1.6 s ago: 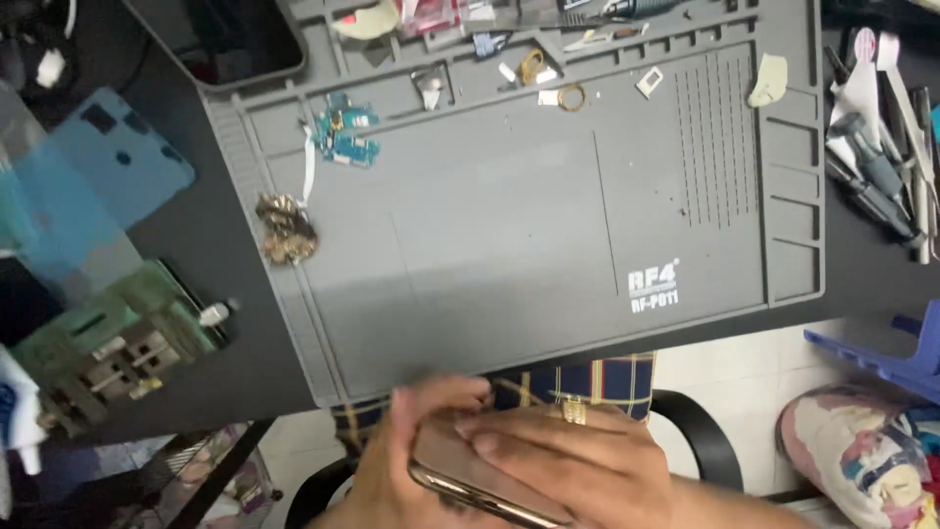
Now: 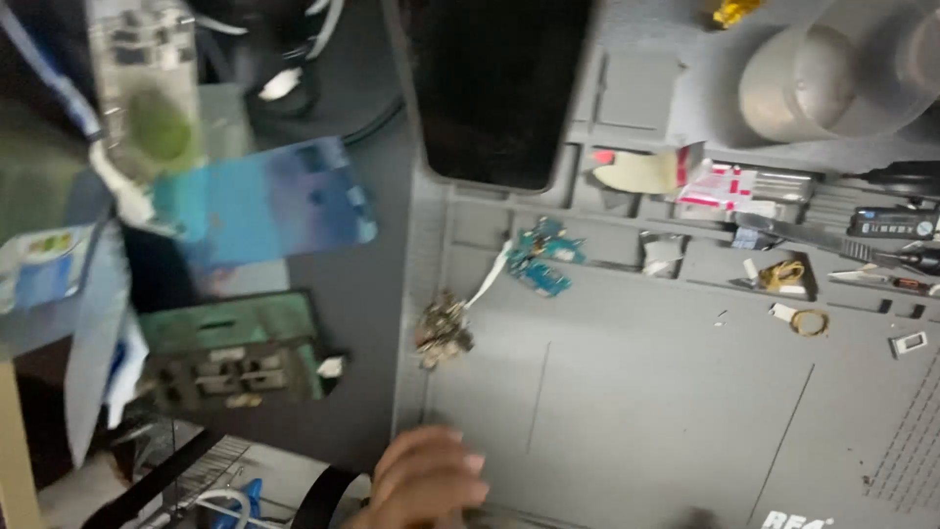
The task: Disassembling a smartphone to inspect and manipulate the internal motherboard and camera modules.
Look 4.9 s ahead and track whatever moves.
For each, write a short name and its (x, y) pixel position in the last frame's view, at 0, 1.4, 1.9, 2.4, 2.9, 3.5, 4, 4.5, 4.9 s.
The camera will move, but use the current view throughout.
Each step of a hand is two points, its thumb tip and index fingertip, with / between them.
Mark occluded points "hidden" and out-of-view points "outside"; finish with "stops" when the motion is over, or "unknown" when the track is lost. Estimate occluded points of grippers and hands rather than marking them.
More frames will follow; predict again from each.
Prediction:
magnet clump of screws and metal parts: (442, 329) (442, 329) (408, 357) (540, 389) (813, 452) (856, 511) (866, 496) outside (468, 392)
left hand: outside/(480, 494) (462, 439)/(413, 340) (461, 407)/(427, 344) (586, 460)/(587, 385) (756, 470)/(899, 486) (806, 474)/(879, 526) outside outside (506, 448)/(496, 390)
right hand: (716, 473)/(716, 481) outside/(757, 512) outside outside outside outside outside outside (834, 494)/(839, 503)

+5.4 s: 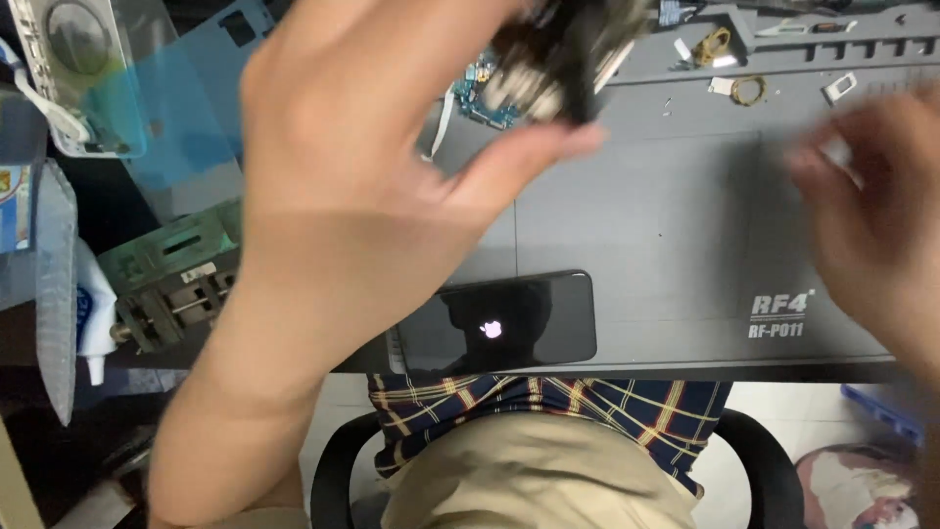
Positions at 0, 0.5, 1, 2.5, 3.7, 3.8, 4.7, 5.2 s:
magnet clump of screws and metal parts: (561, 59) outside outside hidden (662, 143) (674, 160) (664, 181) (655, 172)
left hand: (583, 126)/(541, 32) (608, 54)/outside (585, 49)/outside outside (653, 204)/(710, 60) (676, 230)/(726, 89) (636, 226)/(714, 114) (625, 206)/(693, 112)
right hand: (793, 154)/(814, 159) outside (700, 58)/(657, 0) (494, 107)/(492, 92) (760, 105)/(739, 76) (796, 133)/(857, 105) (751, 160)/(848, 102) (743, 147)/(815, 86)

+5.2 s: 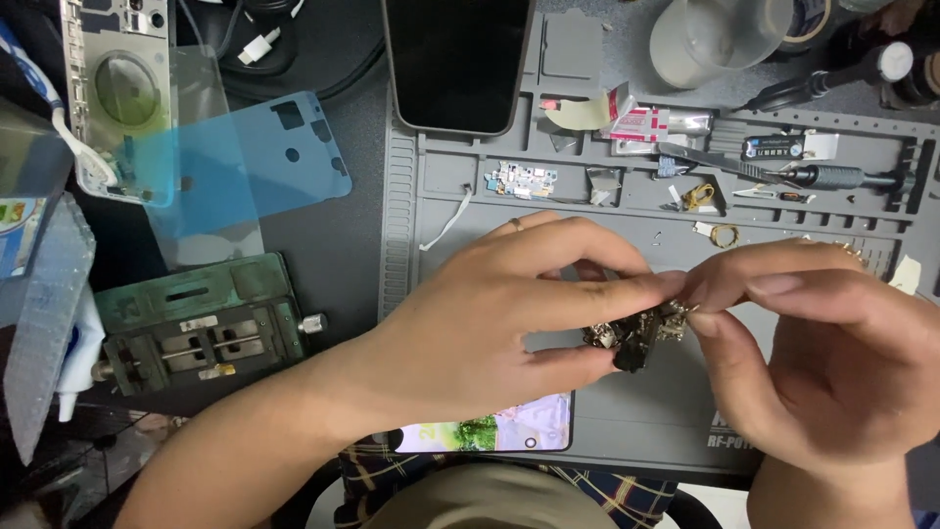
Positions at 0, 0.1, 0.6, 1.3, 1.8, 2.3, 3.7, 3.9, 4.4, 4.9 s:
magnet clump of screws and metal parts: (636, 332) (637, 334) (644, 335) (634, 338) (627, 349) (633, 368) (620, 336) (609, 303) (632, 294) (608, 298)
left hand: (608, 347)/(671, 292) (608, 348)/(674, 293) (605, 317)/(685, 296) (605, 329)/(678, 298) (594, 362)/(671, 310) (606, 386)/(676, 334) (616, 357)/(656, 286) (604, 319)/(636, 248) (615, 331)/(630, 174) (606, 340)/(649, 185)
right hand: (708, 312)/(765, 287) (711, 311)/(766, 288) (715, 331)/(834, 264) (707, 323)/(800, 303) (693, 354)/(785, 259) (701, 364)/(733, 247) (718, 288)/(712, 241) (650, 313)/(648, 291) (692, 312)/(650, 267) (708, 251)/(667, 230)

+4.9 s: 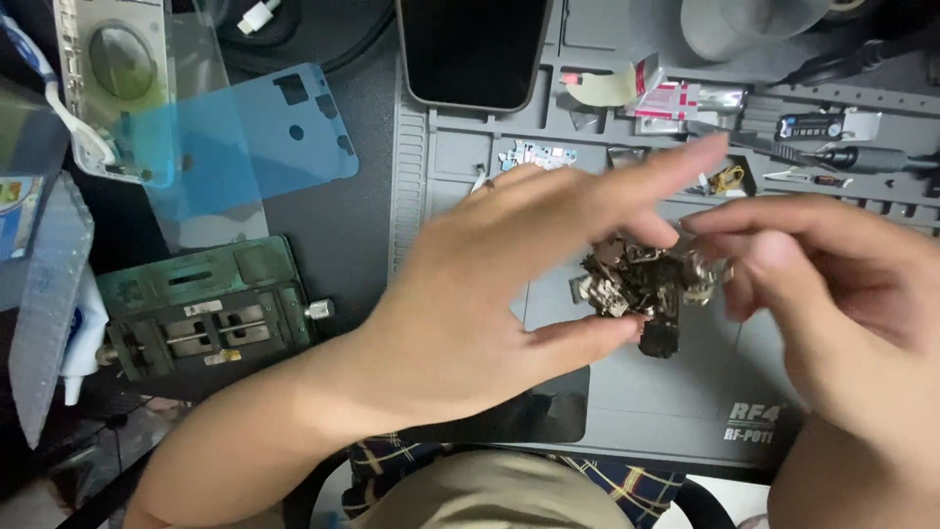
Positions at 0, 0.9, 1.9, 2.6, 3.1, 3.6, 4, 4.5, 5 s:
magnet clump of screws and metal parts: (646, 289) (707, 340) (723, 335) (714, 303) (707, 273) (713, 287) (720, 291) (705, 277) (732, 313)
left hand: (638, 333)/(704, 165) (666, 266)/(736, 247) (666, 394)/(714, 284) (662, 329)/(717, 249) (649, 282)/(710, 211) (642, 272)/(720, 250) (642, 282)/(726, 259) (629, 254)/(719, 276) (646, 311)/(736, 284)
right hand: (751, 240)/(703, 216) (694, 373)/(751, 283) (765, 355)/(734, 260) (811, 305)/(766, 228) (806, 292)/(760, 251) (797, 289)/(748, 323) (799, 285)/(761, 326) (794, 271)/(747, 312) (828, 314)/(776, 331)

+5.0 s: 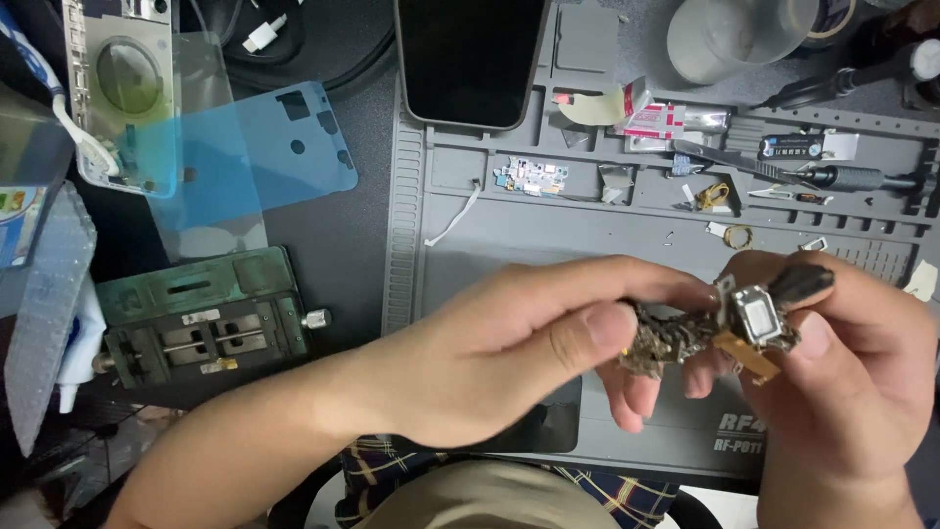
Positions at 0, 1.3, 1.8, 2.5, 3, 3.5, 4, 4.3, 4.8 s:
magnet clump of screws and metal parts: (708, 326) (692, 374) (687, 369) (590, 279) (594, 318) (591, 330) (593, 333) (592, 335) (593, 307)
left hand: (623, 325)/(710, 299) (648, 439)/(713, 308) (648, 430)/(709, 302) (646, 361)/(626, 253) (652, 377)/(650, 284) (647, 383)/(651, 294) (647, 384)/(649, 299) (647, 385)/(652, 299) (639, 363)/(647, 270)
right hand: (797, 328)/(752, 343) (721, 424)/(721, 418) (812, 478)/(710, 399) (762, 397)/(689, 351) (807, 425)/(686, 379) (799, 435)/(689, 390) (766, 433)/(686, 387) (675, 416)/(684, 381) (685, 362)/(840, 303)

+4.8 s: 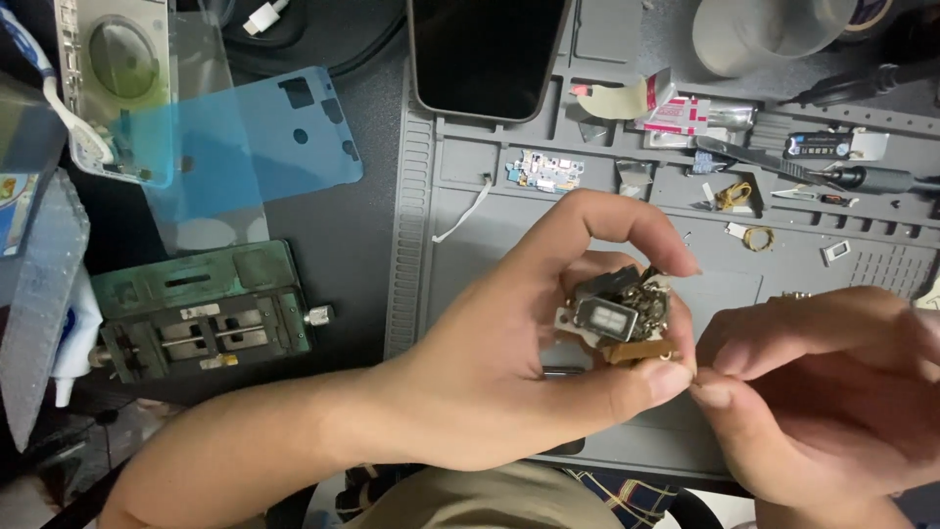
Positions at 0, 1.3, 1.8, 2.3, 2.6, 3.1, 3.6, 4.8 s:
magnet clump of screws and metal parts: (621, 313) (666, 405) (658, 399) (650, 392) (630, 338) (648, 278) (656, 313) (645, 342)
left hand: (672, 375)/(680, 274) (653, 371)/(657, 273) (653, 400)/(664, 297) (630, 389)/(652, 286) (655, 403)/(675, 293) (649, 321)/(697, 282) (640, 300)/(693, 286) (628, 287)/(674, 308)
right hand: (706, 367)/(884, 313) (715, 411)/(753, 402) unknown

